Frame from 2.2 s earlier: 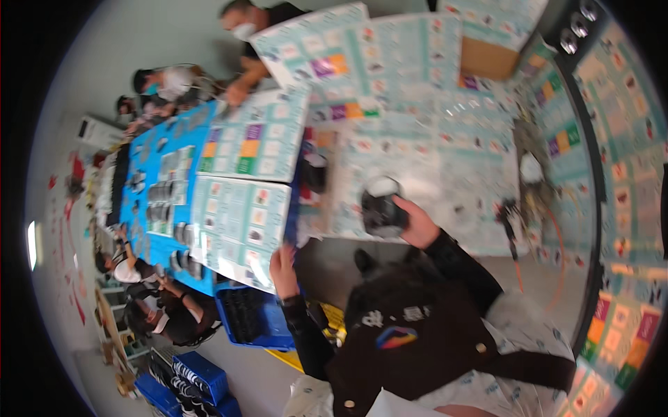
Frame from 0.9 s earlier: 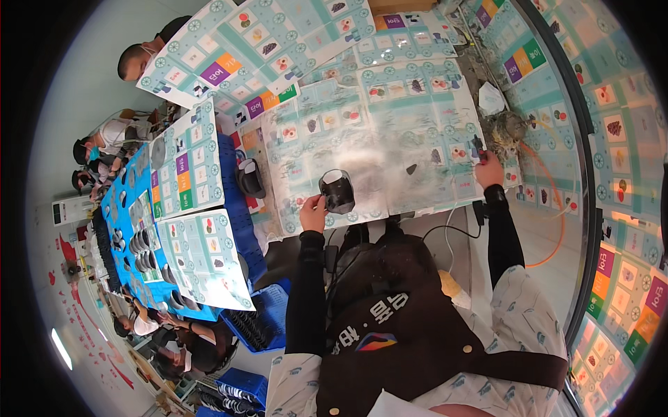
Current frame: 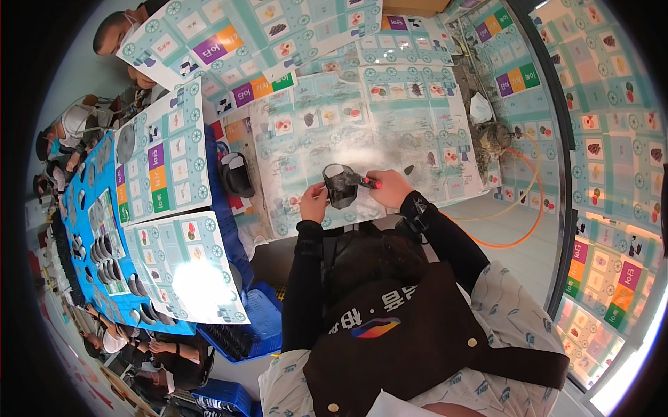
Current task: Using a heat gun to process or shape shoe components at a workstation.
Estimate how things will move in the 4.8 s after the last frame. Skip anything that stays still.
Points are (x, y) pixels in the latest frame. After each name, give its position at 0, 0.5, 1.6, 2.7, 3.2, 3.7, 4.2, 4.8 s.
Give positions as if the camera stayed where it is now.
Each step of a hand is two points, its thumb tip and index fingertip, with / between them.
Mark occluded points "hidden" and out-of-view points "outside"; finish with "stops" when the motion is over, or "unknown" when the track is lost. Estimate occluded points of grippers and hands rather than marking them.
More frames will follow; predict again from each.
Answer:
spray gun with red knob: (361, 181) (374, 187) (378, 183) (357, 184) (364, 193) (419, 178) (430, 187) (399, 187)
black curved shoe heel piece: (340, 186) (342, 186) (343, 185) (333, 186) (333, 186) (342, 182) (212, 218) (142, 243)
left hand: (325, 188)/(323, 181) (333, 185)/(327, 181) (330, 186)/(324, 182) (309, 189)/(305, 185) (309, 188)/(304, 191) (322, 181)/(316, 184) (195, 225)/(189, 226) (132, 243)/(131, 234)
right hand: (374, 189)/(368, 181) (385, 189)/(381, 185) (381, 191)/(377, 187) (355, 189)/(352, 187) (365, 196)/(361, 192) (412, 189)/(409, 176) (433, 189)/(425, 180) (420, 199)/(412, 185)

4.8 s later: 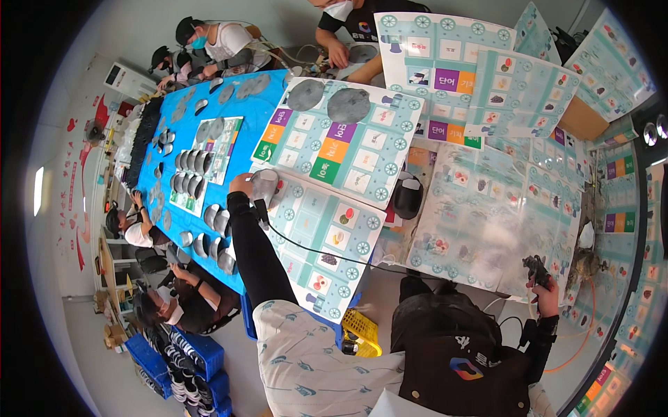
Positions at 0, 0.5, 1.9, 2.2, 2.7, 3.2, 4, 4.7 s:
spray gun with red knob: (536, 271) (533, 265) (532, 270) (531, 278) (537, 286) (529, 274) (510, 257) (510, 257)
black curved shoe heel piece: (407, 196) (407, 196) (407, 196) (411, 187) (412, 201) (478, 251) (479, 251) (485, 252)
left hand: (249, 179)/(253, 171) (242, 169)/(243, 164) (258, 162)/(254, 164) (418, 196)/(409, 181) (410, 195)/(406, 185) (477, 246)/(469, 232) (471, 249)/(467, 240) (471, 249)/(470, 241)
right hand: (536, 287)/(534, 274) (531, 282)/(530, 269) (533, 291)/(533, 278) (530, 292)/(529, 279) (538, 302)/(539, 294) (532, 287)/(532, 278) (517, 266)/(513, 257) (516, 260)/(514, 256)

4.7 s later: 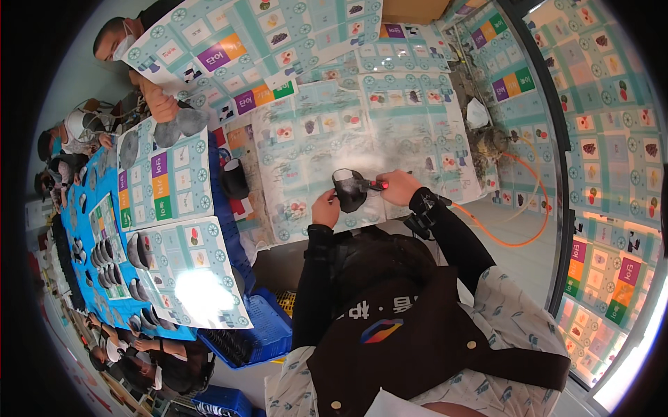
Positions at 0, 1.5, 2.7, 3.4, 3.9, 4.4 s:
spray gun with red knob: (374, 185) (380, 193) (387, 187) (357, 181) (355, 191) (360, 198)
left hand: (335, 194)/(332, 186) (336, 189)/(331, 184) (331, 191)/(331, 185) (305, 204)/(305, 198) (297, 195)/(296, 191) (306, 190)/(305, 186)
right hand: (382, 184)/(379, 181) (393, 196)/(388, 191) (396, 197)/(392, 185) (365, 184)/(363, 182) (363, 192)/(359, 190) (369, 198)/(362, 193)

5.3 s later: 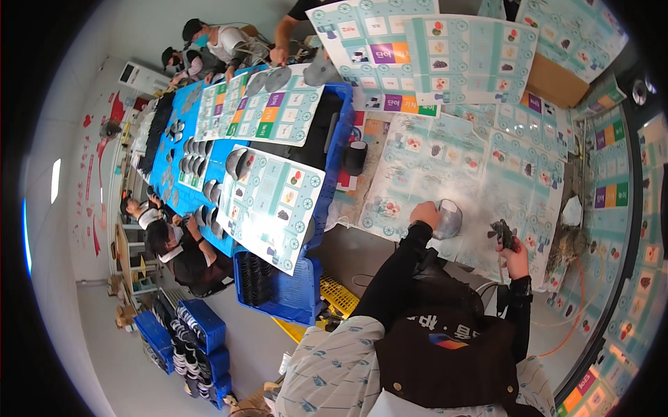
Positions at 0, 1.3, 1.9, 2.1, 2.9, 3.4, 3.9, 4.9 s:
spray gun with red knob: (503, 235) (496, 226) (512, 250) (514, 234) (492, 231) (467, 215) (473, 226) (470, 232)
black curved shoe heel piece: (447, 219) (257, 162) stops
black curved shoe heel piece: (355, 157) (355, 157) (392, 158) (436, 206) (448, 214) stops
left hand: (437, 209)/(433, 210) (294, 148)/(295, 143) (397, 155)/(397, 159) (444, 206)/(442, 208) (441, 213)/(435, 203) stops
right hand: (504, 250)/(502, 239) (491, 242)/(494, 229) (509, 264)/(509, 250) (513, 244)/(511, 232) (490, 246)/(494, 237) (472, 223)/(472, 219) (477, 231)/(477, 228) (472, 237)/(471, 230)

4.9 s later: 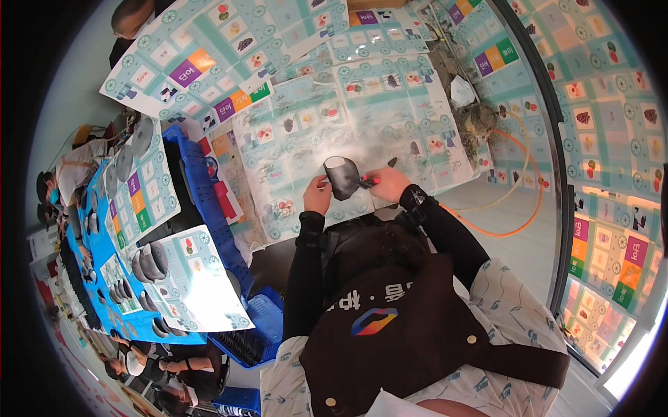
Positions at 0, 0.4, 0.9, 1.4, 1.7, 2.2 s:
spray gun with red knob: (367, 181) (365, 188) (372, 179) (353, 172) (349, 168) (349, 165)
left hand: (328, 182)/(324, 174) (334, 180)/(327, 173) (340, 177)/(329, 173) (326, 181)/(315, 178) (304, 192)/(299, 190) (300, 196)/(299, 195)
right hand: (373, 184)/(367, 178) (376, 190)/(372, 185) (382, 181)/(381, 180) (359, 179)/(356, 172) stops

